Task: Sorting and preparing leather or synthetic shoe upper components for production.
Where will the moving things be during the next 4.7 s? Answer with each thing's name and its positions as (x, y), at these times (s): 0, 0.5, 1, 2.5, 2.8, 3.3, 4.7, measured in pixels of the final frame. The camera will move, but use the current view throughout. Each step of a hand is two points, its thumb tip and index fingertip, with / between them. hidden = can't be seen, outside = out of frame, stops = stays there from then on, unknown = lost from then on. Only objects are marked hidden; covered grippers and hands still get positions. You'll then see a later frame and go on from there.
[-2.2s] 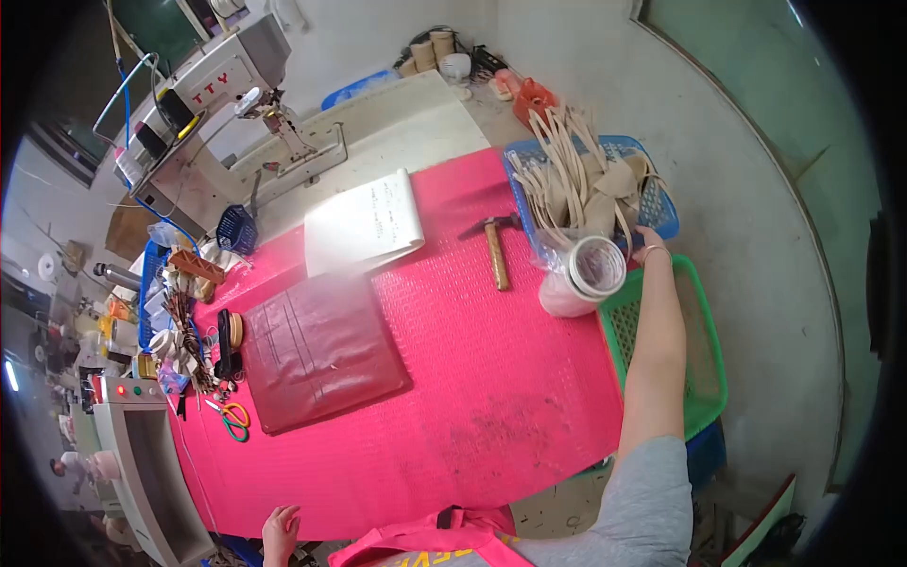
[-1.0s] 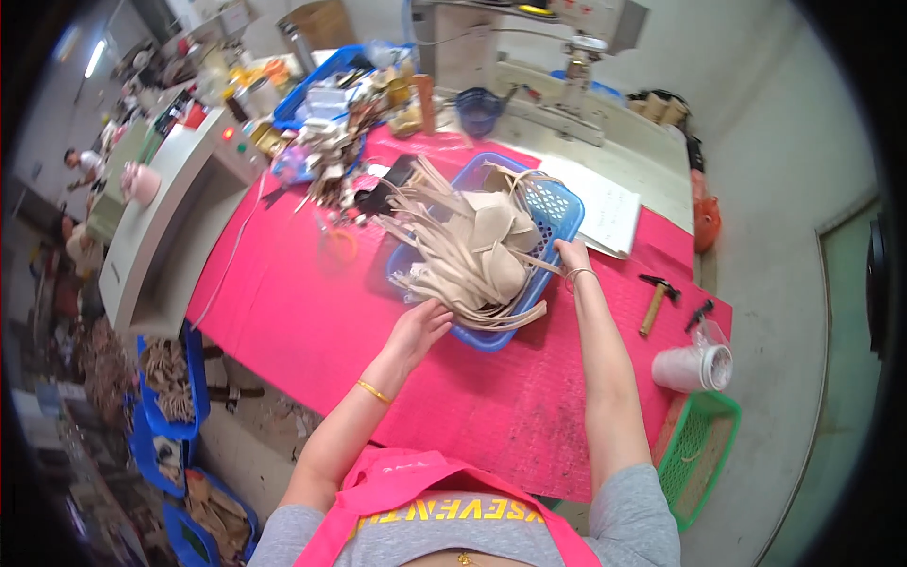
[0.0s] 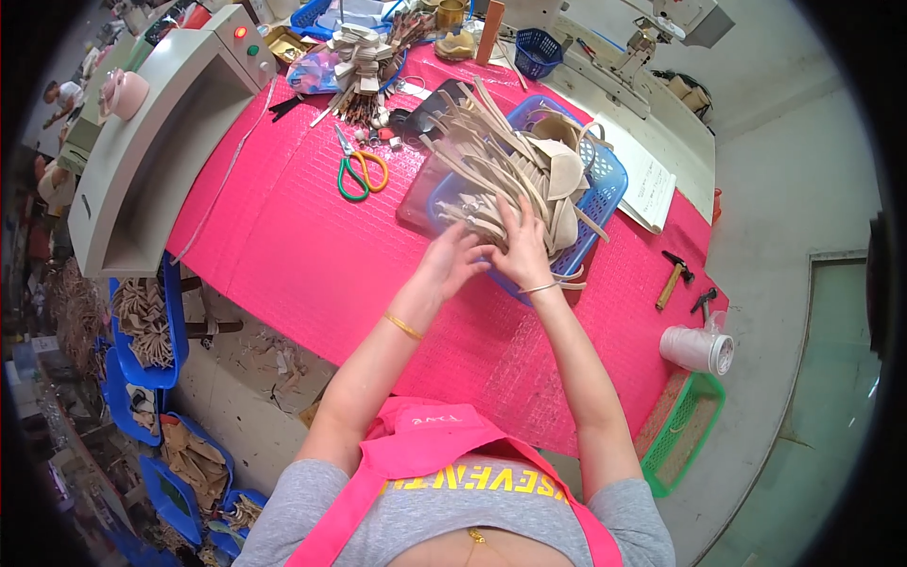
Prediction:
bundle of beige strapped heel pieces: (473, 217) (473, 217) (476, 216) (434, 319) (446, 315) stops
bundle of beige strapped heel pieces: (507, 173) (507, 173) (507, 173) (507, 173) (507, 173) (504, 168) (605, 240)
left hand: (464, 222)/(483, 224) (448, 236)/(463, 238) (472, 245)/(482, 240) (407, 338)/(378, 282) (480, 258)/(480, 233) (480, 203)/(475, 208) (605, 294)/(620, 252)
right hand: (494, 249)/(501, 196) (498, 240)/(500, 193) (501, 241)/(502, 192) (454, 302)/(464, 261) (532, 227)/(550, 184) (498, 210)/(521, 155) (597, 267)/(601, 248)

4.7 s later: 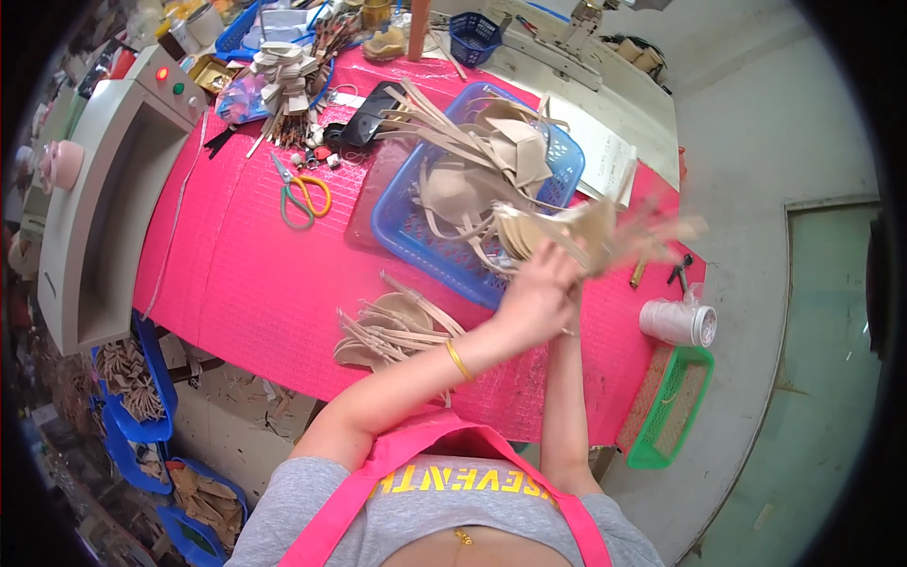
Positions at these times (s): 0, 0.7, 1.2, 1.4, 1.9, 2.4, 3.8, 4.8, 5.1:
bundle of beige strapped heel pieces: (563, 235) (597, 307) stops
beige heel piece with strap: hidden (608, 319) (595, 331) (587, 335) (390, 396) (364, 351) hidden hidden hidden
small stack of beige heel pieces: (456, 194) (456, 194) (456, 194) (456, 194) (456, 194) (456, 194) (365, 348) (408, 352) (408, 352)
left hand: (569, 294)/(580, 248) (553, 329)/(574, 315) (557, 353)/(560, 347) (563, 390)/(575, 378) (353, 409)/(361, 401) (377, 382)/(375, 354) (355, 361)/(352, 339) (377, 374)/(365, 385) (390, 344)/(384, 343)
right hand: (560, 260)/(561, 237) (585, 340)/(584, 331) (579, 339)/(574, 338) (588, 349)/(588, 349) (402, 383)/(395, 364) (377, 346)/(375, 343) (402, 424)/(393, 363) (470, 207)/(509, 162) (500, 154)/(501, 129)

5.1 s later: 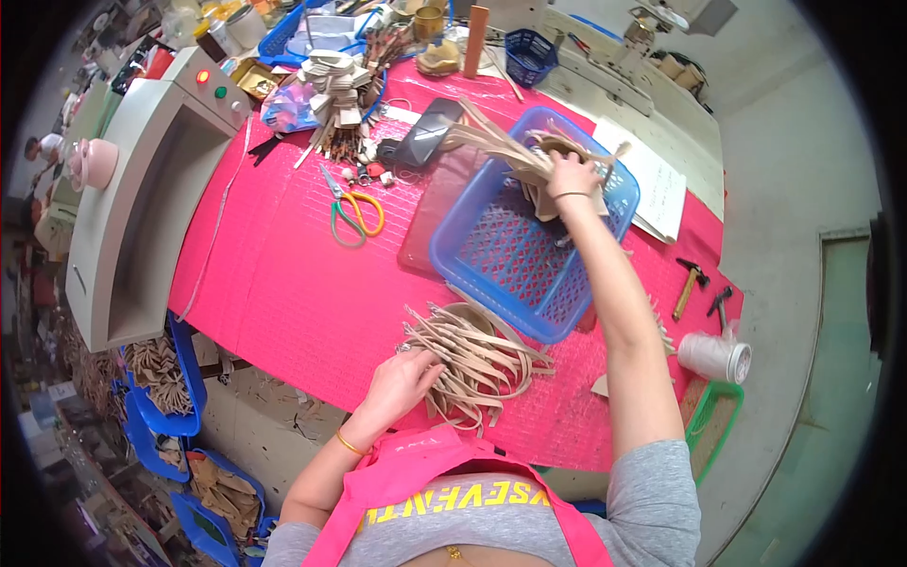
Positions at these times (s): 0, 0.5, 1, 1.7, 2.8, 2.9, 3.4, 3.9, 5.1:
beige strapless heel piece: (601, 386) (601, 386) (601, 386) (601, 386) (601, 386) (601, 386) (644, 346) (664, 352) (664, 352)
bundle of beige strapped heel pieces: (553, 173) (542, 239) (534, 239) (521, 244) (665, 402) (674, 410) (629, 393) (608, 376) (609, 396)
left hand: (440, 371)/(433, 369) (540, 230)/(524, 214) (511, 239)/(510, 231) (511, 246)/(513, 245) (576, 423)/(600, 393) (588, 404)/(614, 388) (640, 336)/(644, 335) (578, 411)/(608, 400) (563, 397)/(577, 385)
right hand: (555, 179)/(557, 153) (550, 222)/(543, 193) (573, 224)/(580, 211) (529, 257)/(566, 237) (677, 400)/(696, 386) (679, 415)/(696, 407) (629, 400)/(634, 391) (559, 412)/(559, 401) (621, 419)/(631, 399)

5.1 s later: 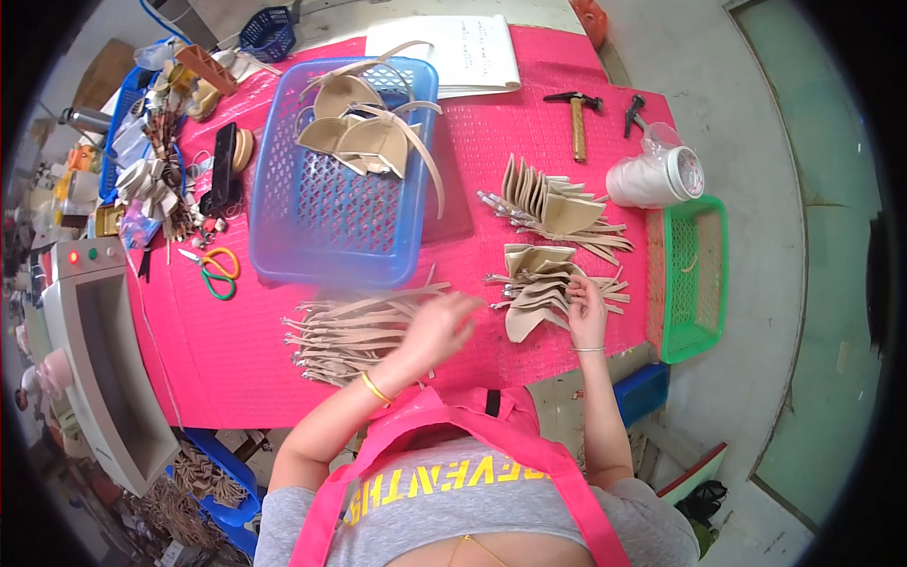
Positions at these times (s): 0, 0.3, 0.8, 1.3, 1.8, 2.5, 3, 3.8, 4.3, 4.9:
bundle of beige strapped heel pieces: (543, 288) (542, 288) (544, 285) (553, 264) (545, 270) stops
beige heel piece with strap: hidden hidden hidden hidden hidden (419, 274) (438, 234) (352, 294) (348, 300) (339, 279)
beige heel piece with strap: (374, 145) (374, 145) (374, 145) (374, 145) (374, 145) (374, 145) (390, 141) (325, 273) (323, 284) (319, 269)
beige heel piece with strap: (346, 96) (346, 96) (346, 96) (346, 96) (346, 96) (346, 96) (346, 96) (346, 96) (340, 92) (327, 157)
left hand: (470, 322)/(478, 301) (510, 354)/(544, 320) (521, 320)/(540, 302) (517, 282)/(524, 260) (439, 347)/(449, 335) (351, 207)/(348, 189) (388, 171)/(377, 186) (283, 265)/(326, 240) (323, 298)/(332, 274) (349, 267)/(343, 247)
right hand: (576, 304)/(574, 278) (583, 284)/(587, 260) (560, 271)/(554, 250) (559, 281)/(570, 238) (514, 236)/(511, 203) (425, 244)/(416, 228) (449, 213)/(444, 200) (351, 265)/(342, 247) (338, 76)/(347, 66) (366, 156)/(360, 142)

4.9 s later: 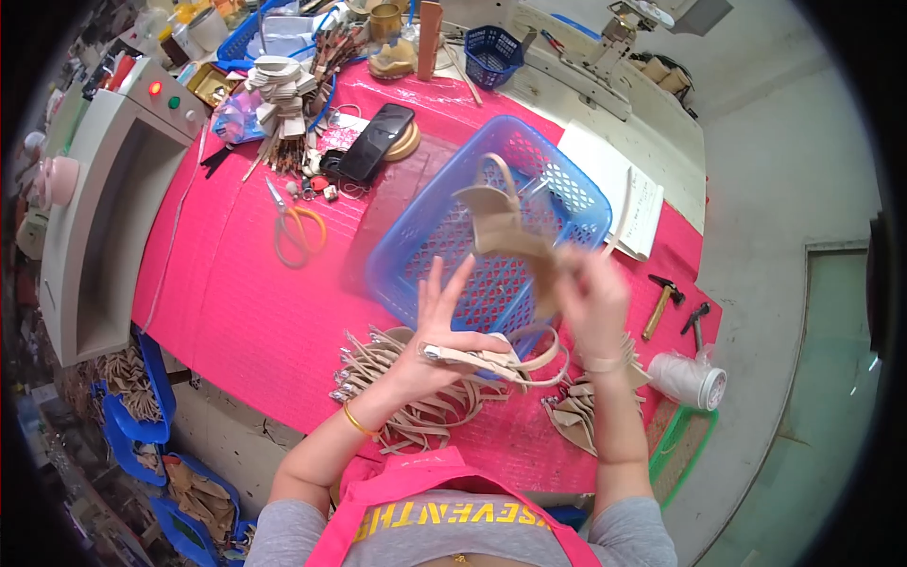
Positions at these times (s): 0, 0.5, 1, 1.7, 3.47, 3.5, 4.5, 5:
blue plastic basket: (490, 235) (490, 235) (490, 235) (493, 231) (678, 444) stops
beige heel piece with strap: (475, 361) (424, 409) (364, 466) (387, 399) (381, 407) (379, 405) (347, 441) (342, 422)
beige heel piece with strap: (479, 352) (442, 398) (390, 467) (400, 395) hidden hidden hidden hidden
beige heel piece with strap: (513, 238) (434, 382) (372, 442) (399, 370) hidden hidden hidden hidden
beige heel piece with strap: (485, 203) (478, 217) (638, 453) hidden (547, 430) stops
left hand: (487, 355)/(500, 339) (418, 414)/(435, 399) (352, 470)/(363, 453) (375, 414)/(381, 407) (348, 485)/(354, 480) (354, 487)/(363, 483) (324, 437)/(313, 400) (325, 395)/(330, 378)
right hand: (558, 274)/(564, 261) (490, 188)/(487, 177) (631, 473)/(630, 466) (514, 300)/(523, 295) (404, 400)/(383, 379) (405, 401)/(388, 379) (366, 444)/(366, 437) (359, 413)/(365, 408)

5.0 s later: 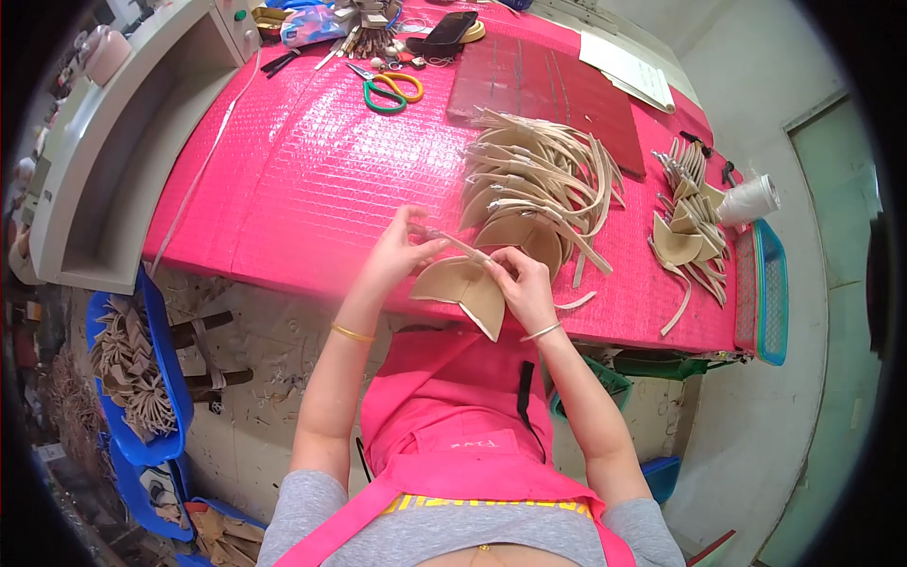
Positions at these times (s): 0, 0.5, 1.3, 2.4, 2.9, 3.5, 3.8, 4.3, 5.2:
beige heel piece with strap: (465, 288) (432, 276) (446, 283) (461, 276) (437, 264) (436, 268) (437, 276) (420, 268) (412, 279)
left hand: (446, 236)/(443, 224) (410, 218)/(415, 220) (439, 258)/(442, 233) (470, 272)/(487, 261) (454, 266)/(468, 263) (450, 268)/(468, 264) (444, 276)/(464, 295) (445, 283)/(457, 265) (429, 282)/(431, 277)
right hand: (489, 263)/(493, 260) (546, 351)/(531, 334) (443, 261)/(436, 254) (491, 298)/(484, 282) (475, 318)/(466, 303) (470, 317)/(461, 300) (464, 264)/(472, 262) (467, 270)/(463, 274) (432, 259)/(430, 252)

